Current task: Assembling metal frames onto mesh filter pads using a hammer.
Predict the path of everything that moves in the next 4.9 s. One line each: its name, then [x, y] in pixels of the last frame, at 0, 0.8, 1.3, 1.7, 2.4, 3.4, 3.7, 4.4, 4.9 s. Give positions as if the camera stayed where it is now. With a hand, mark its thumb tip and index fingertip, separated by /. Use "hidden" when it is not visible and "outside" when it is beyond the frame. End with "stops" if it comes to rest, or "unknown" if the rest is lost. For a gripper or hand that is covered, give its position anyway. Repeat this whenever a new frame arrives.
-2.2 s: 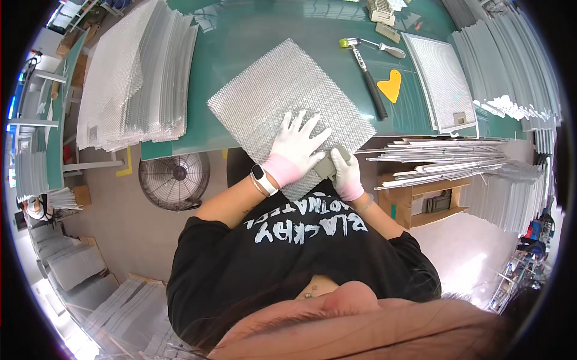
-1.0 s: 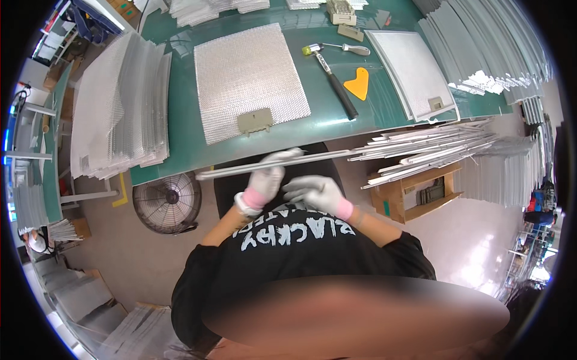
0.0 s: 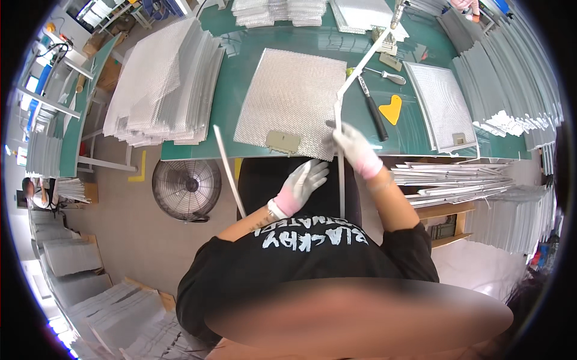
silver mesh filter pad: [293, 102] [291, 75] [296, 80] [291, 80] outside [298, 60] [297, 84] [273, 126] [287, 139]
grey plastic latch: [283, 141] [285, 108] [300, 119] [306, 125] [298, 44] [298, 123] [299, 133] [292, 131] [296, 124]
aluminium frame strip: [341, 162] [340, 147] [356, 146] [363, 157] [292, 146] [295, 136] [299, 137] [311, 126] [318, 121]
left hand: [306, 166]/[317, 161] [328, 108]/[334, 109] [268, 130]/[268, 121] [251, 127]/[247, 110] [225, 52]/[220, 41] [234, 83]/[231, 66] [242, 103]/[236, 87] [255, 166]/[273, 150] [265, 147]/[277, 141]
right hand: [335, 130]/[329, 123] [340, 137]/[342, 117] [340, 108]/[342, 109] [354, 116]/[353, 113] [382, 45]/[391, 59] [384, 68]/[381, 58] [372, 86]/[373, 74] [417, 153]/[404, 143] [416, 219]/[405, 198]

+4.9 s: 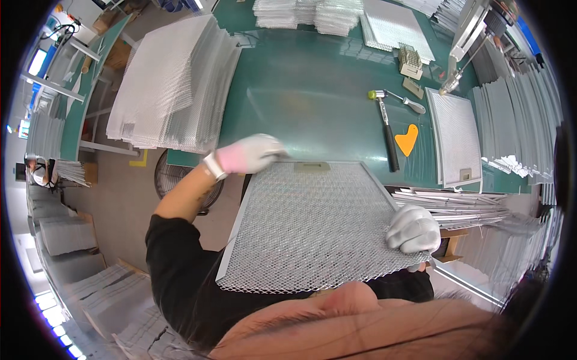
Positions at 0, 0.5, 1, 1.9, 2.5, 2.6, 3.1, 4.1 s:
silver mesh filter pad: [311, 225] [321, 210] [328, 155] [318, 160] [305, 143] [307, 139] [301, 143] [303, 105]
grey plastic latch: [311, 167] [311, 172] [310, 184] [305, 218] [259, 235] [257, 231] [261, 235] [254, 102]
aluminium frame strip: [334, 162] [340, 184] [329, 180] [307, 143] [248, 100] [248, 91] [249, 101] [306, 77]
black-handled hammer: [387, 129] [387, 129] [387, 129] [387, 129] [387, 129] [387, 129] [387, 129] [451, 136]
left hand: [272, 166]/[284, 159] [235, 185]/[276, 177] [249, 163]/[243, 150] [276, 134]/[270, 122] [272, 93]/[219, 69] [268, 86]/[221, 62] [244, 89]/[228, 72] [410, 152]/[434, 119]
right hand: [411, 273]/[406, 249] [428, 209]/[412, 195] [422, 130]/[419, 123] [392, 131]/[362, 104] [365, 110]/[316, 76] [366, 108]/[312, 74] [362, 108]/[307, 79] [447, 176]/[457, 146]

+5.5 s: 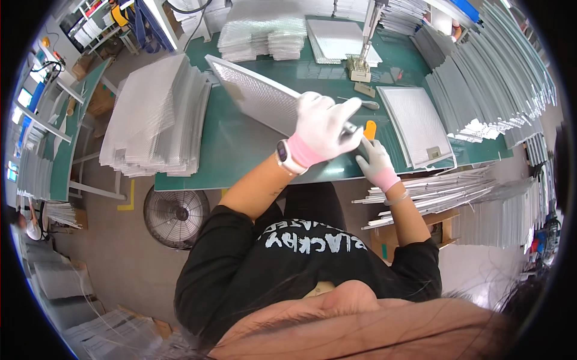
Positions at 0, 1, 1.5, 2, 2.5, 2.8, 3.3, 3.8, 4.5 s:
silver mesh filter pad: [269, 103] [419, 125] [417, 124] [415, 119] stops
grey plastic latch: [234, 91] [443, 153] [440, 153] stops
aluminium frame strip: [261, 78] [438, 111] stops
black-handled hammer: [362, 148] [343, 139] stops
thin mesh sheet: [142, 110] [142, 110] [146, 100] [133, 61] [275, 131] [276, 135] [276, 135] hidden hidden
thin mesh sheet: hidden [344, 39] [344, 39] [344, 39] [345, 39] [277, 131] [286, 130] [372, 90] [277, 129]
thin notched mesh sheet: hidden hidden hidden [144, 109] [144, 109] [144, 109] [146, 111] [238, 119] [280, 138]
left hand: [357, 130]/[354, 100] [175, 151]/[153, 125] [148, 120]/[141, 105] [129, 108]/[125, 88] [294, 171]/[285, 153] [164, 150]/[142, 139] [126, 132]/[116, 129] [296, 179]/[287, 174] [255, 170]/[232, 147]
right hand: [362, 157]/[364, 135] [447, 148]/[451, 147] [435, 147]/[448, 148] [362, 106]/[365, 92] [301, 31]/[310, 21] [303, 148]/[310, 123] [321, 142]/[326, 119] [385, 127]/[382, 111] [322, 155]/[327, 132]

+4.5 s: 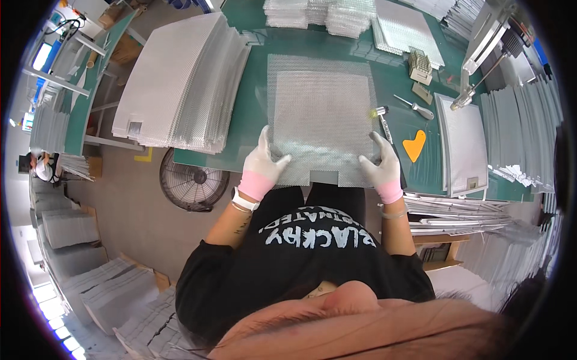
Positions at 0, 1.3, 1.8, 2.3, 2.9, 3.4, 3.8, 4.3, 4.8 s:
silver mesh filter sheet: [406, 31] [406, 31] [402, 25] outside [329, 76] [324, 114] [323, 117] [323, 128] [319, 131]
grey plastic latch: [422, 93] [422, 93] [422, 93] [422, 93] [422, 93] [422, 93] [422, 93] [421, 91] [361, 125]
left hand: [288, 158]/[266, 127] [288, 158]/[267, 128] [286, 150]/[285, 124] [274, 139]/[255, 110] [288, 129]/[275, 104] [295, 146]/[279, 113] [296, 146]/[282, 114] [295, 161]/[295, 125] [297, 189]/[308, 189]
right hand: [364, 157]/[375, 132] [406, 143]/[408, 130] [386, 40]/[404, 42] [439, 21]/[460, 33] [389, 147]/[418, 116] [365, 155]/[389, 128] [360, 155]/[374, 137] [427, 96]/[426, 87] [369, 146]/[368, 130]

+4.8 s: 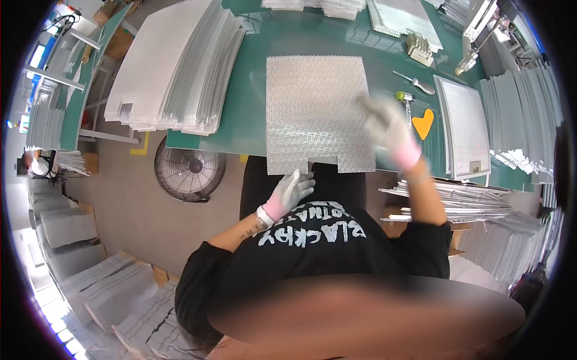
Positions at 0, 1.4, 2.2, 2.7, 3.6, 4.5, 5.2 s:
silver mesh filter sheet: [318, 112] [318, 112] [318, 112] [328, 125] [323, 90] [323, 90] [318, 84]
grey plastic latch: [364, 103] [318, 179] [319, 172] [345, 183] [327, 131] [327, 131] [302, 125]
aluminium frame strip: hidden hidden hidden hidden [430, 207] [318, 237] [372, 160]
left hand: [297, 172]/[308, 173] [311, 174]/[316, 176] [310, 206]/[314, 204] [347, 171]/[361, 152] [339, 174]/[351, 167] [265, 174]/[276, 182] [349, 131]/[363, 129]
right hand: [372, 126]/[371, 110] [340, 167]/[331, 172] [322, 177]/[315, 179] [355, 172]/[349, 170] [382, 194]/[383, 190] [483, 157]/[470, 152] [369, 168]/[376, 148]

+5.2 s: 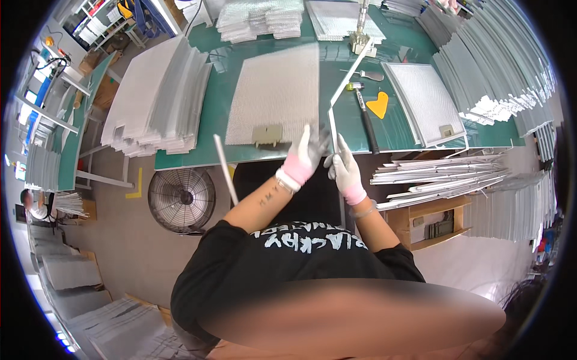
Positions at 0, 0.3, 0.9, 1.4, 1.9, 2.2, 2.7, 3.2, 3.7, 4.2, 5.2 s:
silver mesh filter sheet: [275, 97] [278, 86] [283, 91] [287, 81] [264, 17] outside [275, 50] [283, 87] [287, 110] [288, 189] [273, 91]
grey plastic latch: [267, 134] [274, 118] [287, 122] [296, 124] [268, 82] [276, 60] [276, 108] [281, 130] [283, 132] [284, 134] [269, 121]
aluminium frame strip: [335, 148] [330, 146] [345, 150] [351, 157] [268, 174] [270, 131] [271, 129] [278, 130] [270, 107] [290, 121] [263, 116]
left hand: [305, 126]/[319, 122] [317, 112]/[323, 115] [287, 148]/[292, 139] [241, 135]/[235, 116] [180, 89]/[185, 77] [212, 68]/[205, 56] [206, 77]/[202, 60] [227, 102]/[225, 89] [198, 120]/[205, 110] [272, 162]/[282, 143] [200, 79]/[189, 85]
right hand: [334, 156]/[337, 137] [330, 146]/[327, 130] [326, 112]/[327, 111] [340, 119]/[338, 114] [344, 63]/[352, 74] [336, 49]/[353, 64] [351, 57]/[349, 43] [338, 80]/[336, 69] [366, 63]/[361, 67] [382, 183]/[369, 166] [347, 45]/[346, 39]

